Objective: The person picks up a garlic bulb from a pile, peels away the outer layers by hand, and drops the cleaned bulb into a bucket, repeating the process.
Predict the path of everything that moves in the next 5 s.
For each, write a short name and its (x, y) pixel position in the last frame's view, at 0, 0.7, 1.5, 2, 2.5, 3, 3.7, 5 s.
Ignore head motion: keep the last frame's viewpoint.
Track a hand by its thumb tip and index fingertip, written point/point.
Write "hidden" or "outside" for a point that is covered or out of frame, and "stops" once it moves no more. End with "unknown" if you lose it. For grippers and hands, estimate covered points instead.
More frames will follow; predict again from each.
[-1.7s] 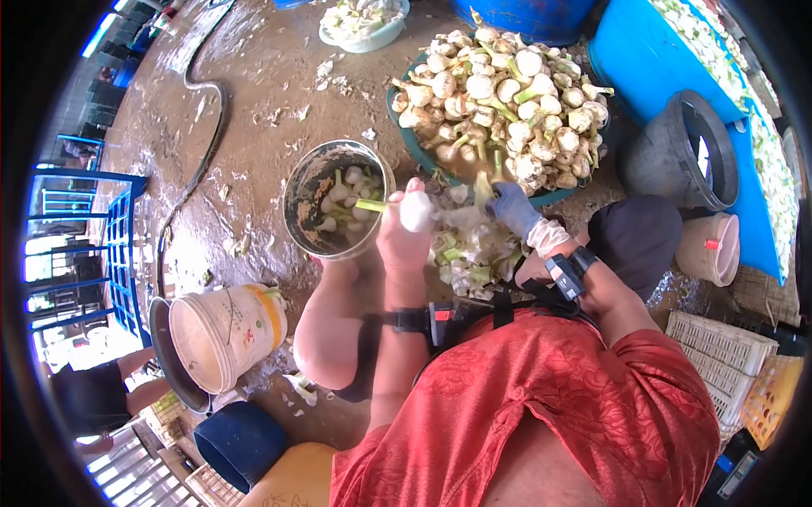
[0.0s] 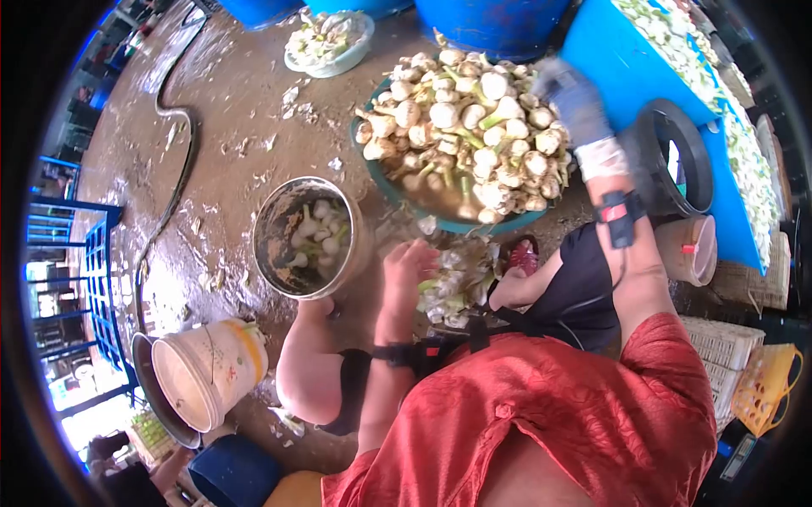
garlic bulb with green stem: hidden (421, 209) (403, 243) (403, 244) (399, 246) (392, 246) (410, 248) (405, 256)
left hand: (418, 240)/(425, 246) (406, 236)/(412, 236) (419, 253)/(394, 235) (402, 248)/(401, 236) (382, 242)/(411, 240) (400, 252)/(392, 237) (420, 259)/(400, 236) (398, 254)/(402, 233)
right hand: (542, 83)/(536, 79) (424, 189)/(422, 194) (413, 224)/(413, 236) (417, 237)/(417, 234) (417, 245)/(414, 234) (428, 220)/(429, 214) (427, 235)/(431, 233) (433, 223)/(434, 219)

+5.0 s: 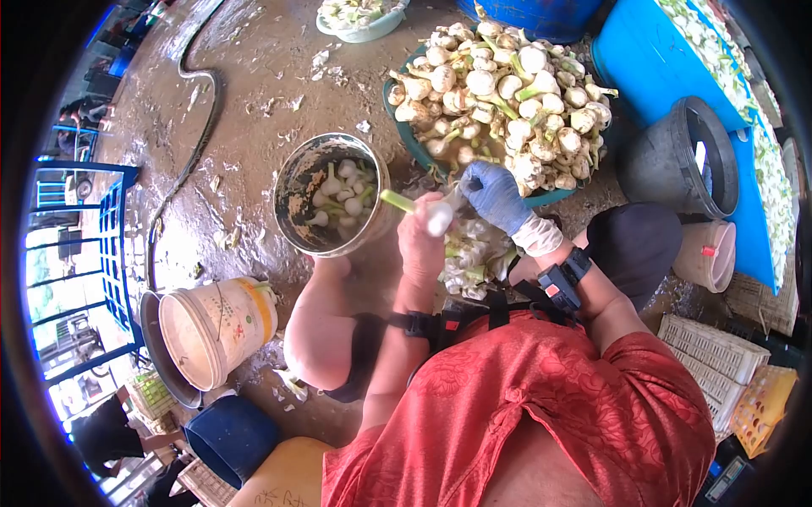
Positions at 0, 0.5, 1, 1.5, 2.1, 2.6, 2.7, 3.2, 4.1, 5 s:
garlic bulb with green stem: (434, 215) (430, 207) (639, 8) hidden hidden hidden hidden hidden hidden hidden
garlic bulb with green stem: hidden hidden hidden (458, 165) (420, 205) (435, 209) (432, 209) (431, 213) (427, 217) (435, 237)
left hand: (428, 211)/(432, 192) (434, 220)/(442, 221) (435, 200)/(448, 209) (440, 199)/(448, 204) (414, 196)/(419, 197) (449, 218)/(425, 203) (446, 216)/(425, 202) (418, 206)/(429, 203) (426, 206)/(431, 203) (453, 225)/(439, 189)
right hand: (465, 184)/(466, 181) (469, 216)/(449, 187) (579, 80)/(575, 79) (473, 170)/(478, 167) (459, 175)/(461, 173) (436, 189)/(443, 203) (436, 196)/(443, 203) (447, 211)/(451, 203) (450, 192)/(454, 183) (450, 231)/(446, 221)

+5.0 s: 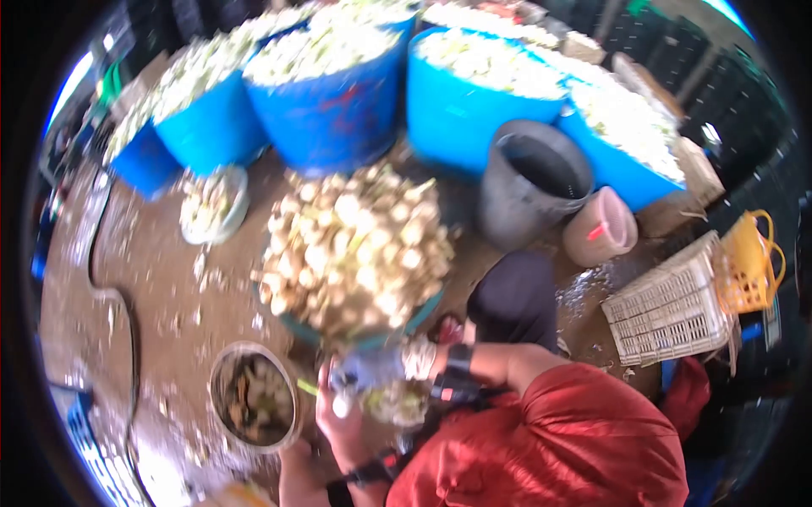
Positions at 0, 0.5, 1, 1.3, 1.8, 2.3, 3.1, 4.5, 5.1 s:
garlic bulb with green stem: (340, 403) (319, 398) (318, 405) (317, 405) (246, 402) hidden hidden hidden hidden
garlic bulb with green stem: hidden hidden hidden hidden hidden (334, 359) (331, 380) (308, 396) hidden
left hand: (350, 386)/(323, 367) (296, 390)/(301, 364) (296, 396)/(303, 370) (296, 395)/(302, 369) (269, 410)/(287, 385) (326, 367)/(325, 356) (305, 383)/(321, 373) (280, 400)/(294, 382) (275, 395)/(284, 379)
right hand: (349, 392)/(343, 387) (377, 416)/(366, 411) (332, 401)/(316, 388) (334, 400)/(336, 396) (361, 324)/(357, 317) (324, 341)/(320, 345) (339, 370)/(337, 366) (381, 386)/(376, 376) (334, 309)/(341, 286)

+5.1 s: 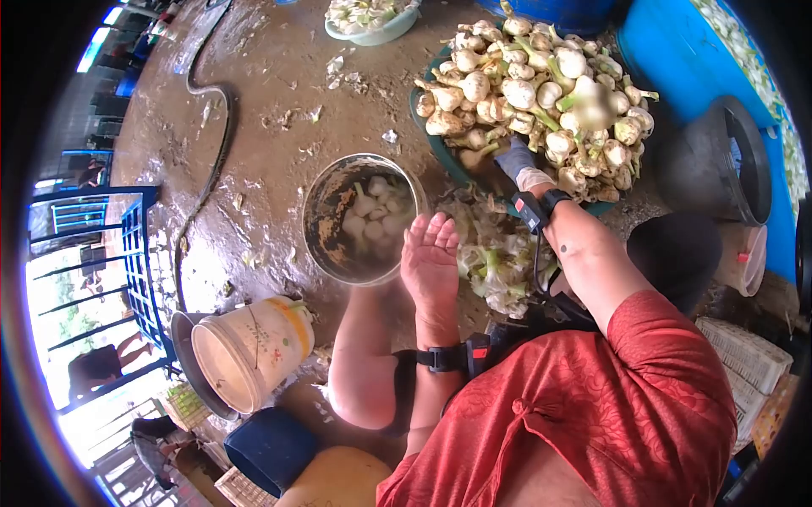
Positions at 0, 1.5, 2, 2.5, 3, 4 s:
garlic bulb with green stem: (475, 157) (481, 254) (479, 257) (482, 255) (439, 255) (441, 251)
left hand: (402, 234)/(421, 219) (443, 245)/(489, 239) (491, 265)/(487, 243) (486, 277)/(489, 242) (408, 247)/(434, 231) (413, 243)/(436, 233)
right hand: (492, 159)/(508, 138) (500, 243)/(494, 230) (503, 235)/(498, 219) (508, 204)/(509, 188) (524, 242)/(520, 219) (497, 314)/(497, 307)

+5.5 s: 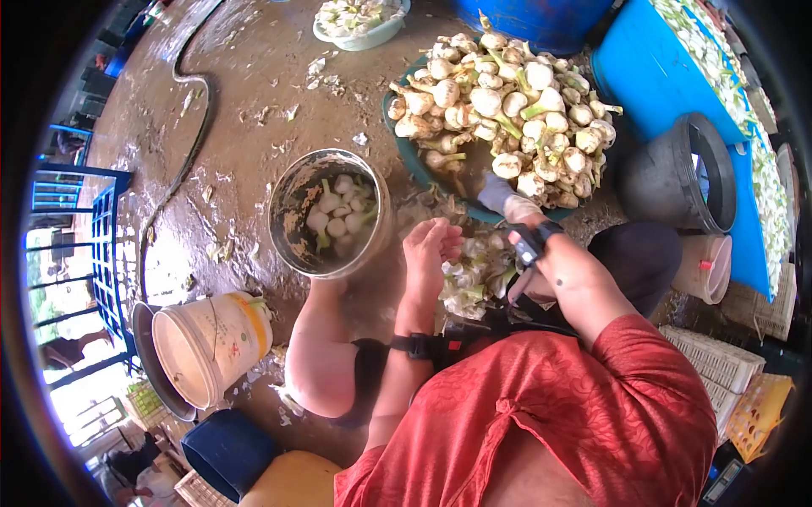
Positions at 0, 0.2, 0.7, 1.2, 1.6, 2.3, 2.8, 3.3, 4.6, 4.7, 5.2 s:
garlic bulb with green stem: hidden (459, 191) (434, 222) (439, 229) (443, 227) (423, 230) (433, 237) (445, 237) (721, 55) hidden hidden
left hand: (440, 220)/(447, 223) (432, 218)/(440, 220) (441, 233)/(425, 210) (453, 242)/(439, 215) (440, 244)/(435, 220) (432, 236)/(430, 221) (431, 228)/(442, 229) (439, 232)/(445, 224) (444, 221)/(447, 217) (451, 222)/(455, 220) (460, 229)/(464, 231)
right hand: (476, 194)/(473, 176) (475, 209)/(469, 173) (458, 219)/(459, 206) (463, 222)/(464, 217) (474, 214)/(474, 215) (460, 221)/(459, 216) (449, 236)/(455, 229) (462, 235)/(457, 229) (688, 74)/(671, 65) (671, 67)/(653, 60) (472, 185)/(489, 179)

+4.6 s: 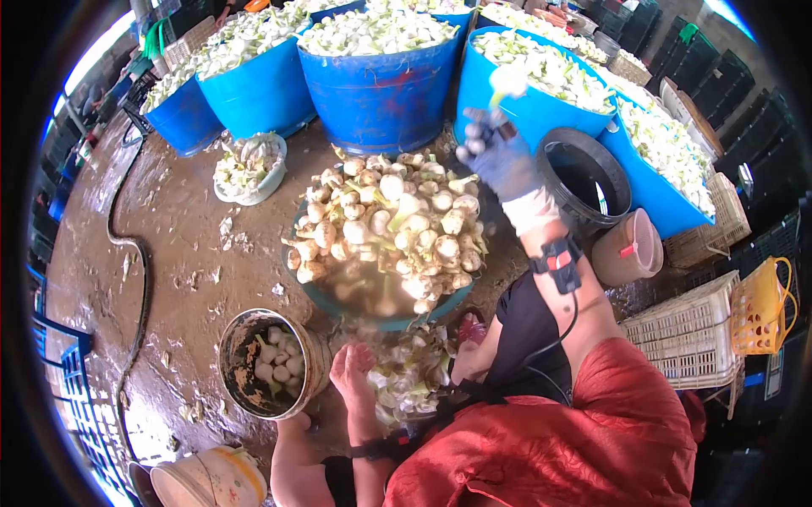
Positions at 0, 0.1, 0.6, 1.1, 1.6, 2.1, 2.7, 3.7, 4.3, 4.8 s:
garlic bulb with green stem: (386, 304) (386, 304) (374, 316) (361, 330) (353, 352) (351, 355) (356, 362) (356, 361) (366, 362) (388, 292)
left hand: (349, 347)/(354, 341) (355, 346)/(360, 342) (367, 347)/(373, 347) (352, 345)/(354, 339) (372, 356)/(342, 345) (357, 359)/(347, 345) (336, 361)/(360, 352) (373, 364)/(350, 350) (370, 361)/(375, 362) (389, 373)/(391, 378)
right hand: (485, 126)/(467, 129) (469, 130)/(453, 134) (373, 304)/(386, 293) (355, 310)/(348, 317) (350, 341)/(355, 340) (355, 343)/(353, 341) (364, 355)/(352, 340) (370, 353)/(363, 346) (372, 349)/(362, 341) (412, 258)/(407, 253)

